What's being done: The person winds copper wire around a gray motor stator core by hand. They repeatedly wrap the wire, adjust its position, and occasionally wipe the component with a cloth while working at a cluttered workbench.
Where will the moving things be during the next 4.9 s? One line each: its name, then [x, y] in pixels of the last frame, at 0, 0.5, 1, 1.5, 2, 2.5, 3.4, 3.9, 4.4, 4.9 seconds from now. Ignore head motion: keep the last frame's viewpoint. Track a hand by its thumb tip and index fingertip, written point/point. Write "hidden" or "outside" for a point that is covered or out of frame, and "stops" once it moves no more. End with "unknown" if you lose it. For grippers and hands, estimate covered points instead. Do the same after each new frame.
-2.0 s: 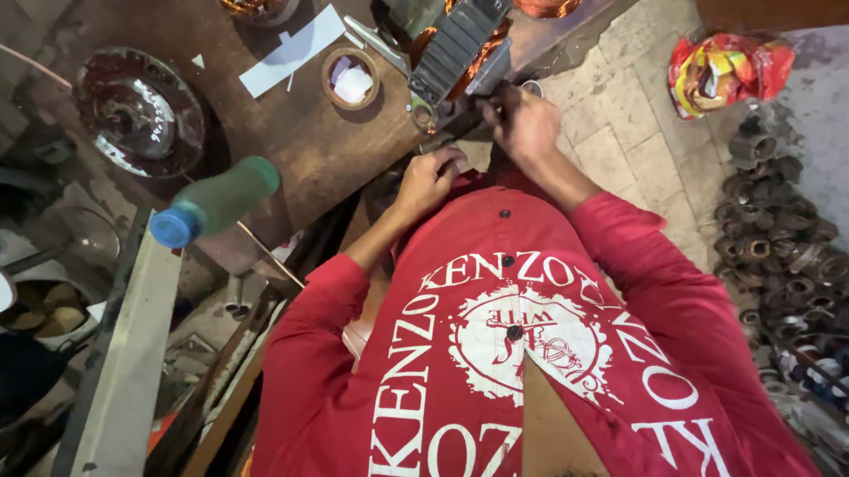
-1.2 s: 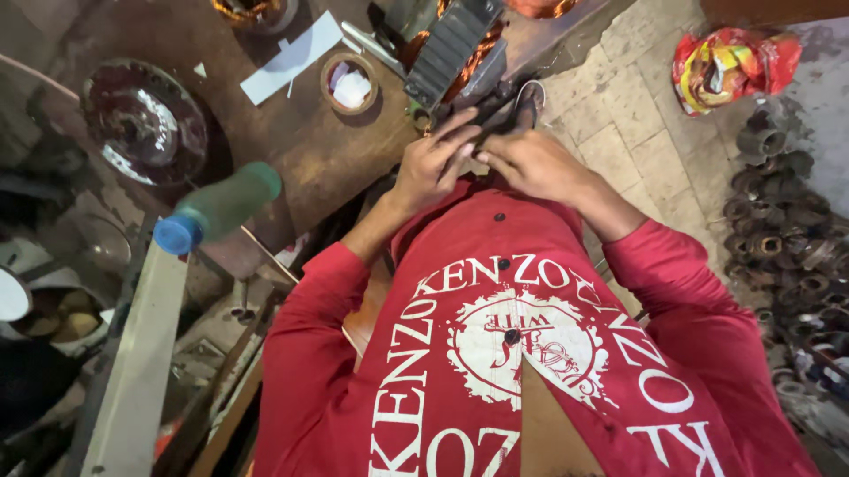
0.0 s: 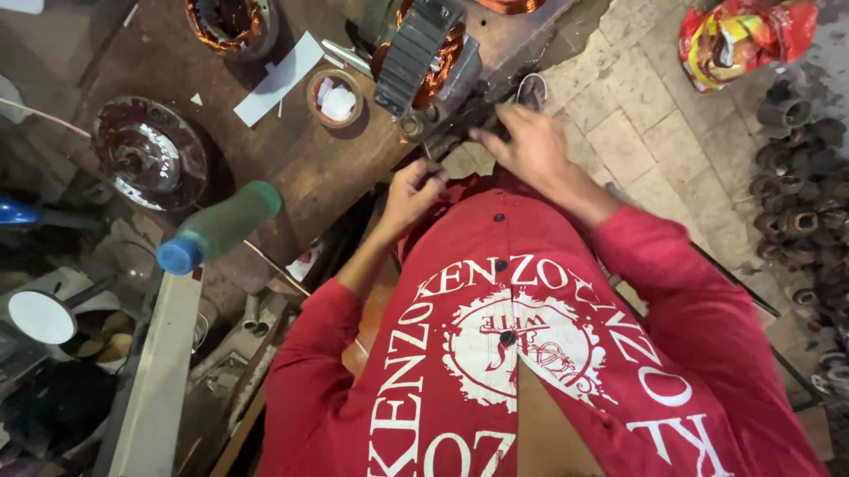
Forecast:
gray motor stator core with copper windings: [419, 56] [419, 56] [419, 56] [419, 56] [419, 56] [449, 66] [443, 82] [442, 73] [435, 71] [452, 81]
metal vise handle: [427, 156] [423, 148] [433, 142] [444, 136] [472, 118] [497, 101] [497, 109] [435, 141] hidden hidden
left hand: [441, 176]/[444, 172] [466, 180]/[463, 173] [441, 128]/[459, 118] [437, 126]/[447, 112] [432, 120]/[413, 99] [388, 68]/[413, 61] [369, 76]/[398, 83] [368, 59]/[396, 80] outside/[388, 17] [396, 21]/[394, 56]
right hand: [482, 129]/[498, 111] [452, 126]/[450, 126] [469, 143]/[470, 137] [468, 106]/[462, 103] [498, 94]/[497, 84] [493, 95]/[503, 77] [504, 104]/[504, 90] [445, 161]/[437, 153] [456, 124]/[489, 72] [457, 123]/[472, 74]

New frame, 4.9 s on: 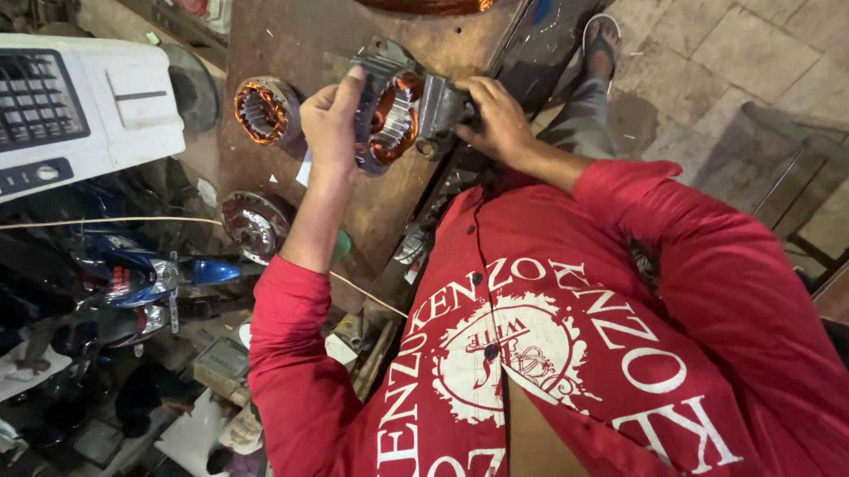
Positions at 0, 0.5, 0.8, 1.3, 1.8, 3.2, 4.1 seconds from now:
gray motor stator core with copper windings: [385, 117] [373, 117] [380, 118] [378, 123] [376, 120] [384, 119] [354, 136]
left hand: [351, 71]/[363, 99] [326, 79]/[347, 85] [334, 76]/[354, 87] [335, 76]/[354, 93] [340, 73]/[359, 96] [365, 65]/[366, 111] [356, 87]/[363, 105]
right hand: [461, 130]/[458, 80] [422, 98]/[416, 67] [428, 90]/[423, 67] [419, 85]/[407, 37] [420, 72]/[417, 43] [457, 140]/[457, 92] [466, 121]/[481, 102]

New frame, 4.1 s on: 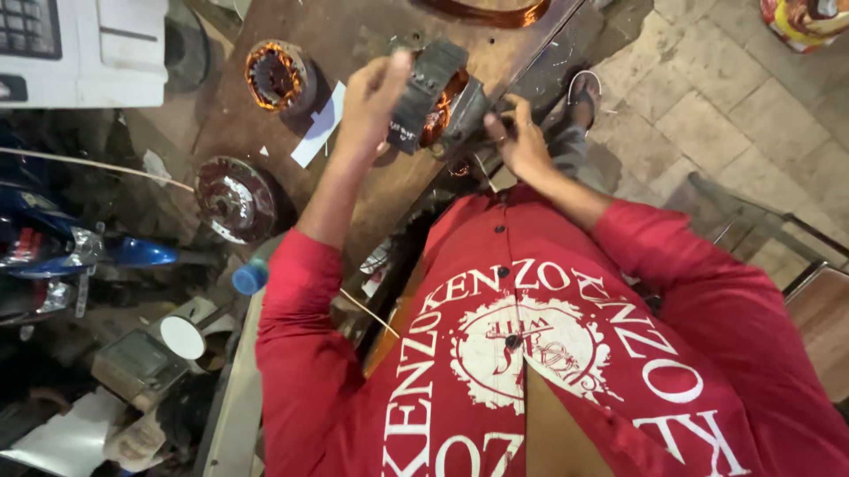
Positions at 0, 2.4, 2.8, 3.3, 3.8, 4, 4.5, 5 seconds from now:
gray motor stator core with copper windings: [427, 95] [286, 124] stops
oval copper wire coil: hidden hidden outside [730, 61] [617, 123] [582, 118] [507, 137] [486, 139]
left hand: [407, 57]/[402, 80] [422, 134]/[379, 76] [609, 235]/[629, 204] [661, 138]/[677, 141] [521, 99]/[538, 99] [469, 134]/[489, 133] [456, 136]/[468, 159] [463, 159]/[478, 181]

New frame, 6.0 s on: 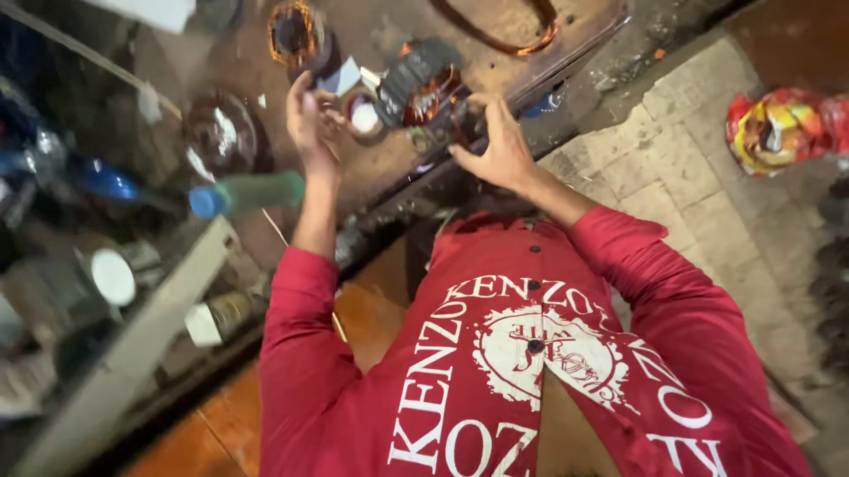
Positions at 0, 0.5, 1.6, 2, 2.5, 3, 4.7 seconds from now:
gray motor stator core with copper windings: [419, 83] [450, 74] [487, 97] [480, 97] [492, 97] [494, 100] hidden
oval copper wire coil: [462, 109] [470, 90] [523, 151] [521, 158] [537, 158] [521, 142] hidden
left hand: [332, 97]/[335, 82] [445, 79]/[461, 72] [467, 93]/[480, 82] [457, 77]/[472, 70] [475, 88]/[485, 72] [429, 60]/[428, 58] [583, 141]/[589, 135]
right hand: [456, 148]/[475, 96] [456, 140]/[492, 89] [512, 115]/[521, 115] [516, 120]/[526, 118] [516, 120]/[528, 110] [524, 114]/[529, 105] [562, 156]/[571, 129]

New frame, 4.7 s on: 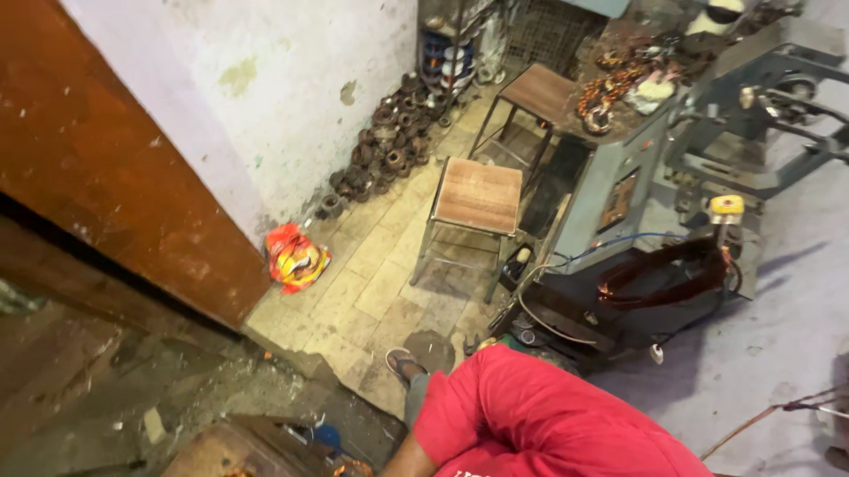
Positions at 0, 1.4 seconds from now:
left hand: [348, 454]/[344, 447] outside
right hand: [362, 470]/[339, 466] outside

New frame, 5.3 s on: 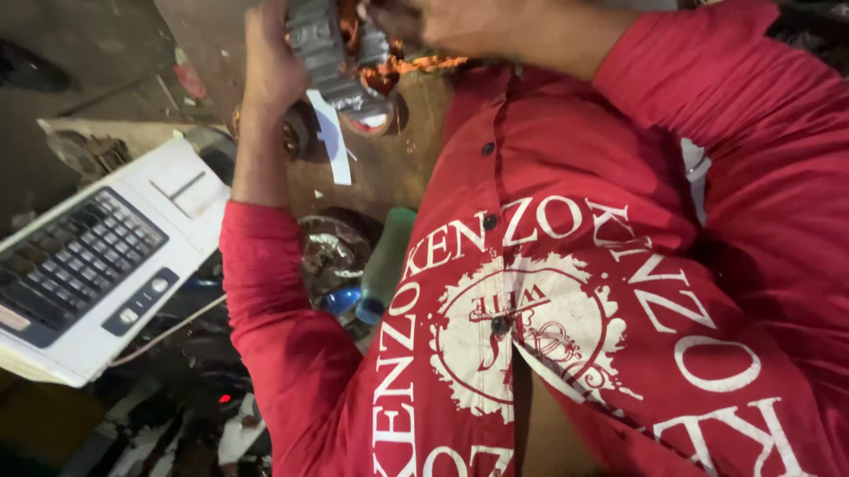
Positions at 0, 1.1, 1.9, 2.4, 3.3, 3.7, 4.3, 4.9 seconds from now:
gray motor stator core with copper windings: [338, 50] [339, 39] [353, 31] [358, 34] [357, 31] [357, 29] [344, 35] [345, 30]
oval copper wire coil: [424, 53] [426, 50] [450, 26] [458, 44] [459, 42] [405, 37] outside outside
left hand: [343, 55]/[317, 8] [333, 39]/outside [347, 67]/[355, 50] [345, 77]/[361, 48] [360, 72]/[362, 44] [342, 71]/[355, 37] [344, 62]/[339, 25] [340, 62]/[335, 40]
right hand: [419, 32]/[376, 11] [414, 24]/[365, 1] [530, 73]/[517, 58] [390, 13]/outside [404, 11]/outside [406, 59]/[384, 9] [521, 1]/outside [396, 29]/[393, 16]

